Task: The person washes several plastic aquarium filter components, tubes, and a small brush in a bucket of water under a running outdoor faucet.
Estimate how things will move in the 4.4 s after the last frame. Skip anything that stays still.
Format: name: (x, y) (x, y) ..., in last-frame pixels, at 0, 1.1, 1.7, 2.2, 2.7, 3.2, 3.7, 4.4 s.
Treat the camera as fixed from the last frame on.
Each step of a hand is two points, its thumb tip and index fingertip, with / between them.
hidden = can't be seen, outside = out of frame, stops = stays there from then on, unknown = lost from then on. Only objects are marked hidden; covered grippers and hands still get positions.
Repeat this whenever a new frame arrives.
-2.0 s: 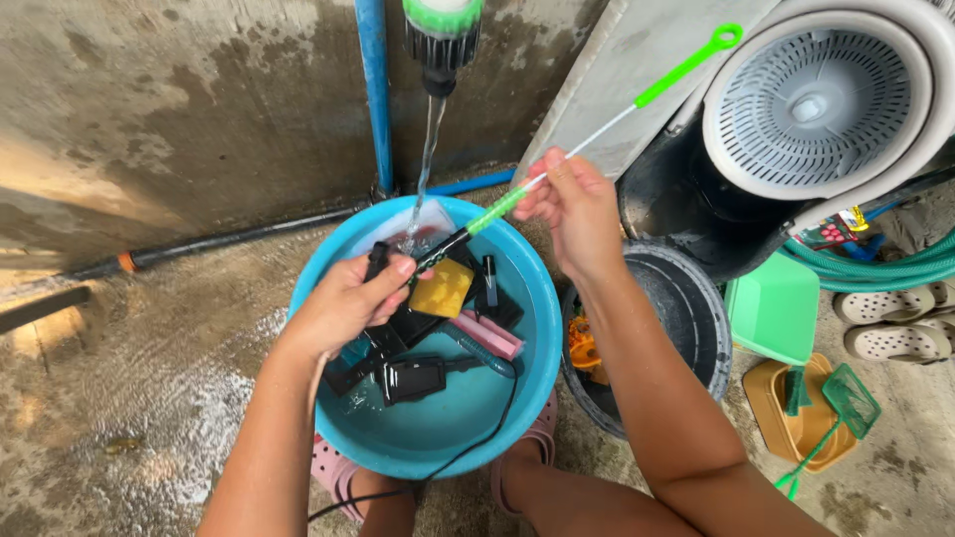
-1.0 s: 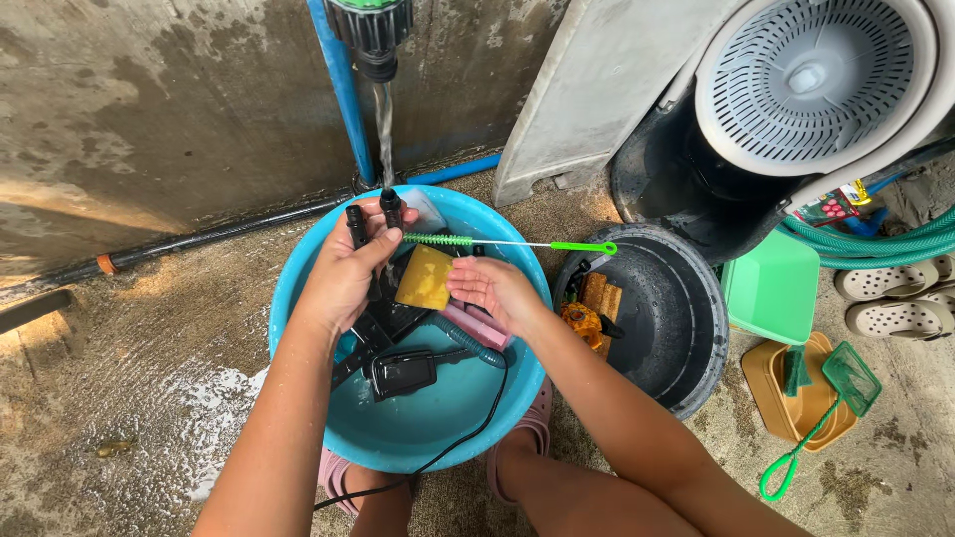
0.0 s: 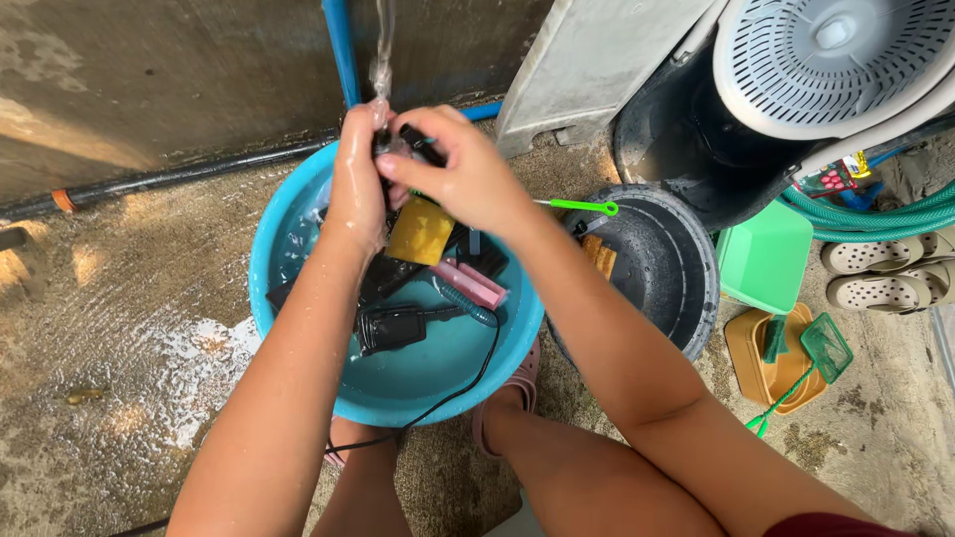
clear filter tube with black ends and suction cups: (475, 243) (475, 243) (448, 208) (375, 175) (384, 189) hidden hidden (361, 141)
yellow and green sponge: (419, 233) (419, 233) (419, 233) (419, 233) (410, 168) (400, 89) (402, 50) (432, 58)
left hand: (362, 97)/(394, 132) (374, 155)/(388, 153) (411, 170)/(419, 175) (388, 134)/(392, 139) (365, 148)/(387, 172) (410, 132)/(379, 94) (379, 91)/(365, 98) (390, 91)/(390, 115)
right hand: (383, 159)/(393, 131) (571, 219)/(573, 208) (450, 201)/(445, 208) (430, 165)/(420, 177) (425, 237)/(425, 222) (424, 58)/(397, 59) (435, 20)/(425, 55) (415, 46)/(406, 73)

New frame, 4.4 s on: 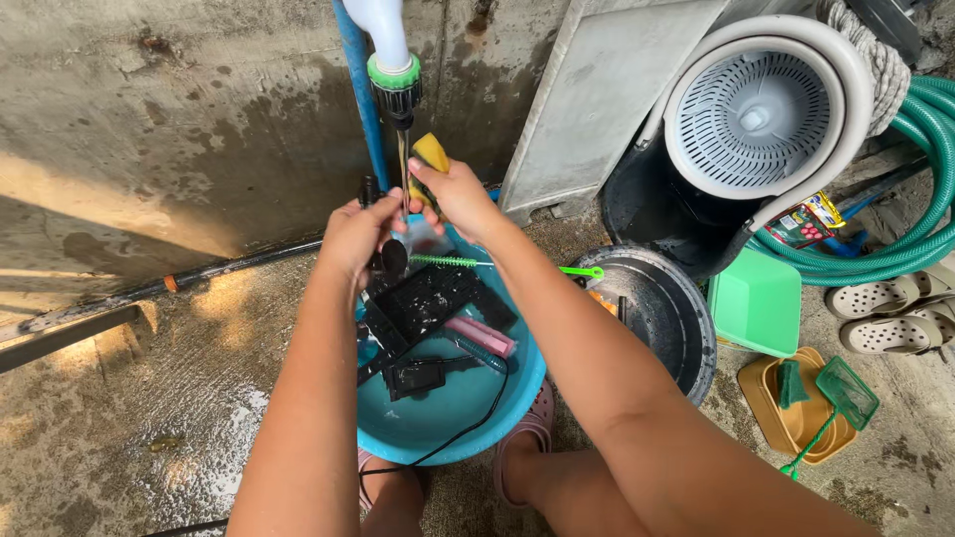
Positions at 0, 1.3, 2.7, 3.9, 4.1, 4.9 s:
clear filter tube with black ends and suction cups: (376, 228) (377, 208) (374, 221) (389, 216) (379, 210) (375, 210)
yellow and green sponge: (427, 167) (399, 173) (443, 189) (436, 186) (444, 168) (426, 198)
left hand: (398, 192)/(399, 209) (391, 181)/(389, 186) (399, 198)/(400, 204) (410, 188)/(410, 198) (402, 193)/(402, 201) (388, 178)/(394, 186)
right hand: (415, 160)/(410, 178) (396, 166)/(397, 160) (434, 154)/(414, 176) (426, 144)/(420, 170) (431, 148)/(420, 145) (411, 187)/(394, 170)

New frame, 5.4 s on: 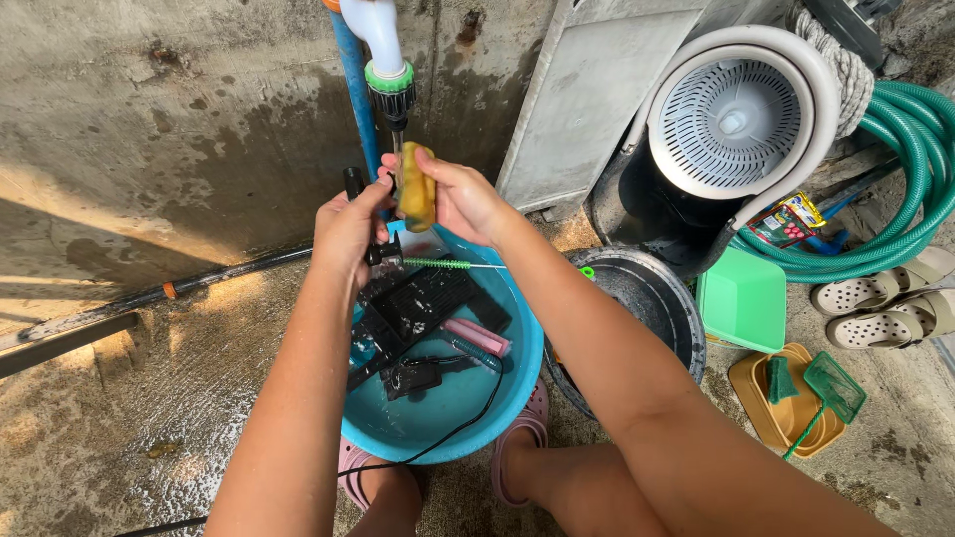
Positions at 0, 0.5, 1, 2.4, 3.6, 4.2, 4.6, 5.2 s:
clear filter tube with black ends and suction cups: (369, 215) (370, 214) (370, 210) (406, 234) (354, 170) (306, 193) (377, 190) (345, 191)
yellow and green sponge: (416, 188) (424, 193) (410, 190) (469, 252) (400, 179) (450, 147) (420, 191) (421, 190)
left hand: (383, 183)/(384, 195) (391, 196)/(391, 200) (379, 178)/(384, 190) (407, 206)/(402, 215) (361, 165)/(387, 181) (338, 182)/(342, 200) (401, 188)/(397, 197) (376, 194)/(359, 186)
right hand: (423, 151)/(389, 157) (407, 175)/(396, 170) (390, 159)/(384, 182) (435, 240)/(435, 249) (380, 160)/(383, 183) (427, 126)/(434, 155) (417, 138)/(407, 175) (411, 159)/(386, 165)

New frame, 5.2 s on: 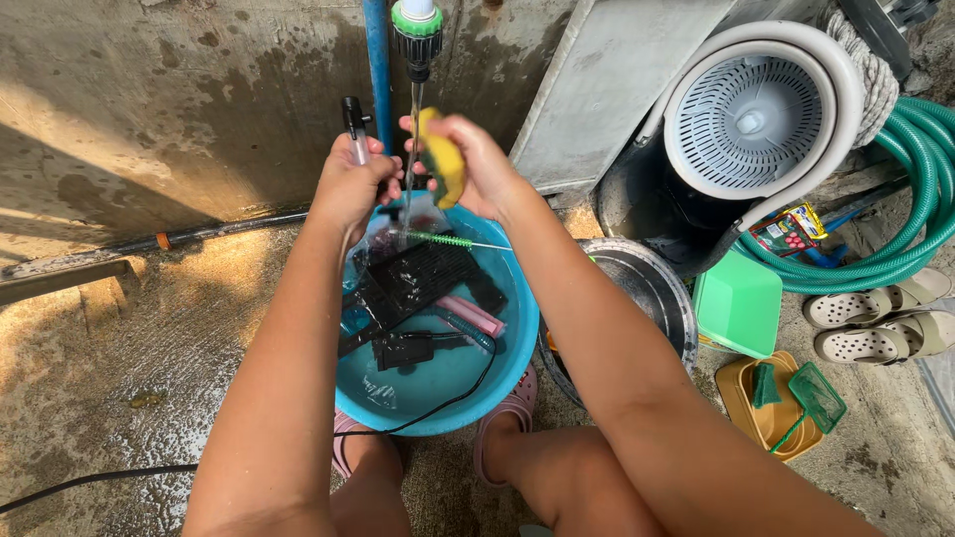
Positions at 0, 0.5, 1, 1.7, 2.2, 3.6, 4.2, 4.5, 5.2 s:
clear filter tube with black ends and suction cups: (363, 152) (409, 152) (379, 181) (372, 216) (369, 219) (380, 204) (382, 211) (406, 213) (386, 202)
yellow and green sponge: (442, 158) (425, 235) (426, 229) (428, 217) (403, 209) (437, 203) (431, 202) (440, 224) (446, 215)
left hand: (394, 158)/(378, 148) (427, 141)/(428, 156) (402, 172)/(405, 200) (396, 210)/(403, 206) (392, 210)/(398, 203) (407, 201)/(410, 208) (402, 196)/(401, 196) (404, 210)/(400, 192) (405, 184)/(412, 205)
right hand: (436, 124)/(408, 129) (403, 188)/(407, 181) (390, 249)/(399, 241) (423, 213)/(427, 168) (409, 219)/(405, 185) (420, 207)/(417, 180) (428, 198)/(421, 183) (435, 209)/(420, 205) (435, 201)/(433, 194)

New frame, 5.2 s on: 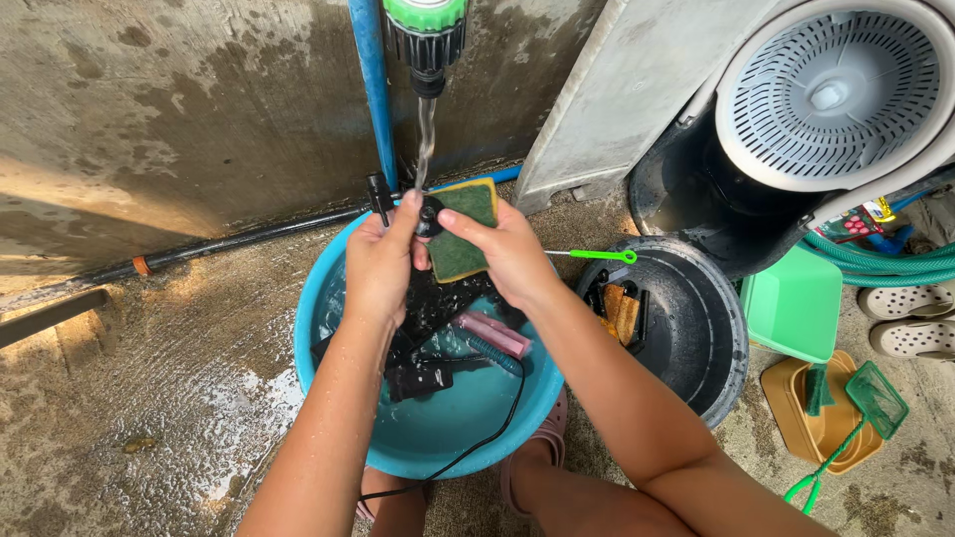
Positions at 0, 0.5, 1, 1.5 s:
clear filter tube with black ends and suction cups: (391, 218) (379, 224) (388, 229) (380, 196)
yellow and green sponge: (463, 230) (466, 211) (422, 225) (560, 247)
left hand: (412, 196)/(422, 219) (404, 206)/(409, 220) (411, 212)/(417, 218) (396, 180)/(398, 198)
right hand: (449, 215)/(446, 204) (472, 196)/(460, 178) (418, 195)/(412, 193) (556, 232)/(549, 231)

